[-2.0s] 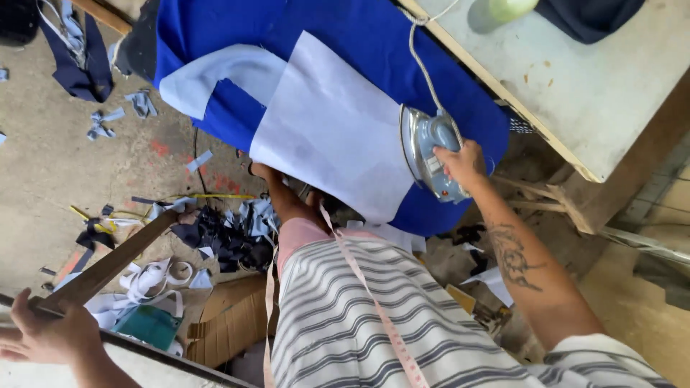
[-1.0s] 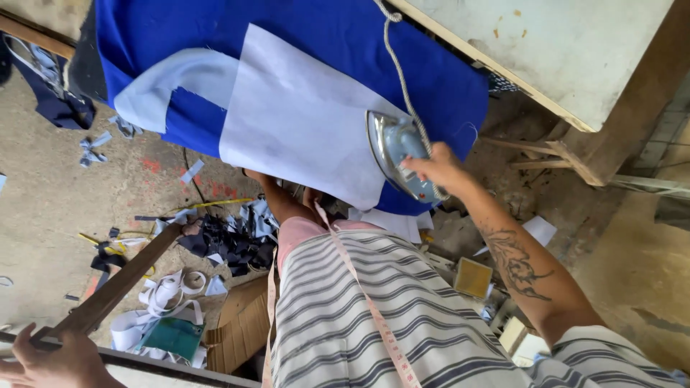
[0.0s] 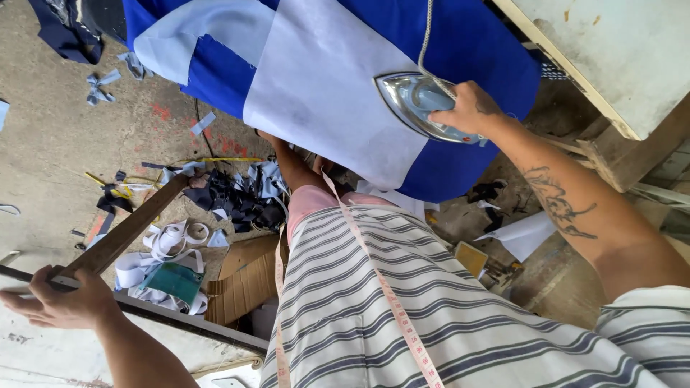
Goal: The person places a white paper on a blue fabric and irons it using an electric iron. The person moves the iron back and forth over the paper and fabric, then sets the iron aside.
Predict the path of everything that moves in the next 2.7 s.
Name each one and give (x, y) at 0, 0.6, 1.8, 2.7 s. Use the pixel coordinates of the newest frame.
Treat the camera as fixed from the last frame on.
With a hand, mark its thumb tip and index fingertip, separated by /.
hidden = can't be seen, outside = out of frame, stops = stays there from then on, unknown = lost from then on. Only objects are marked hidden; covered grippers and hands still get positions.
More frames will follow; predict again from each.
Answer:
blue and chrome electric iron: (426, 106) (347, 70) (290, 75) (285, 67)
left hand: (76, 272)/(51, 266) (68, 275)/(49, 269) (65, 273)/(46, 266) (56, 275)/(48, 270)
right hand: (430, 116)/(445, 117) (351, 76)/(367, 77) (290, 82)/(295, 87) (276, 69)/(281, 76)

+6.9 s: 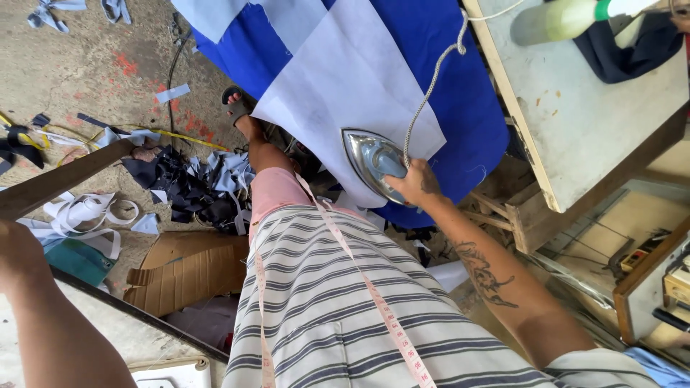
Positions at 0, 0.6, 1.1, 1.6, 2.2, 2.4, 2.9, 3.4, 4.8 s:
blue and chrome electric iron: (377, 164) (352, 134) (325, 106) (319, 74) (329, 62) (320, 58) (324, 31) (320, 60) (417, 161)
right hand: (385, 175)/(394, 176) (356, 142)/(371, 149) (329, 108)/(340, 119) (316, 76)/(318, 87) (322, 65)/(313, 84) (313, 61)/(305, 79) (319, 39)/(314, 55) (319, 66)/(318, 93) (416, 162)/(414, 169)

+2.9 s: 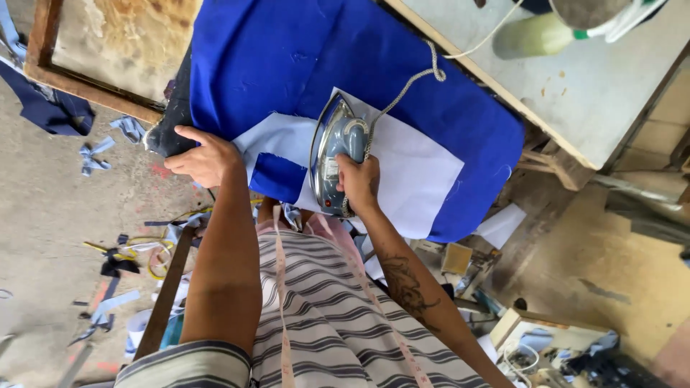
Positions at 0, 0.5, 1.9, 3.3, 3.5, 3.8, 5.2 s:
blue and chrome electric iron: (340, 153) (345, 178) (449, 202) (442, 197) (451, 196) (431, 193) (358, 186)
left hand: (177, 130)/(174, 159) (181, 130)/(177, 160) (181, 138)/(177, 160) (225, 343)/(226, 318) (184, 327)/(181, 307) (203, 329)/(194, 311) (295, 195)/(291, 192)
right hand: (338, 160)/(339, 176) (346, 182)/(354, 205) (449, 202)/(449, 211) (452, 201)/(459, 184) (452, 196)/(462, 176) (441, 205)/(452, 189) (360, 198)/(370, 191)

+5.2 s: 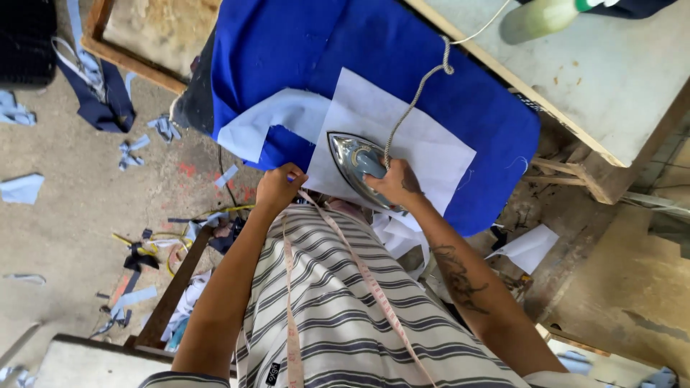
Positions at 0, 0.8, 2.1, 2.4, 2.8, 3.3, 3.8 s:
blue and chrome electric iron: (364, 167) (357, 135) (343, 139) (349, 140) (365, 148) (409, 165) (434, 181)
white paper sheet: (388, 148) (392, 150) (392, 154) (393, 153) (390, 155) (385, 160) (374, 159)
left hand: (305, 176)/(301, 175) (309, 180)/(303, 181) (306, 179)/(295, 186) (306, 180)/(296, 187) (304, 177)/(299, 180) (310, 181)/(306, 177) (330, 164)/(322, 161)
right hand: (366, 177)/(377, 174) (355, 136)/(361, 148) (342, 135)/(342, 154) (347, 139)/(347, 153) (366, 146)/(364, 158) (411, 165)/(407, 172) (437, 180)/(434, 187)

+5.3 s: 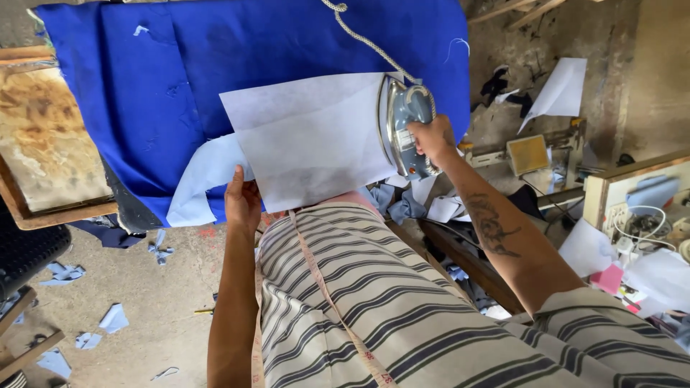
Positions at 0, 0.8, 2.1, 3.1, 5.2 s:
blue and chrome electric iron: (410, 127) (344, 137) (257, 140) (324, 142) (379, 104)
left hand: (238, 162)/(243, 184) (184, 183)/(191, 185) outside unknown
right hand: (409, 128)/(412, 140) (347, 145)/(358, 144) (253, 138)/(274, 149) (321, 142)/(339, 152) (378, 97)/(390, 109)

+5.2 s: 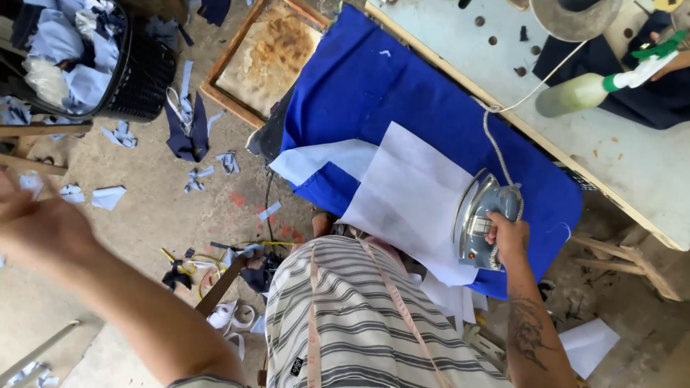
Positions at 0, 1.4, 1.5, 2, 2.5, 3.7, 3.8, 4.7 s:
blue and chrome electric iron: (485, 219) (450, 213) (447, 211) (450, 210) (450, 212) (453, 211) (454, 212) (405, 198)
right hand: (488, 214)/(491, 228) (455, 216)/(463, 224) (455, 215)/(463, 215) (452, 217)/(463, 213) (453, 216)/(466, 218) (455, 217)/(467, 219) (457, 218)/(477, 211) (399, 197)/(416, 200)

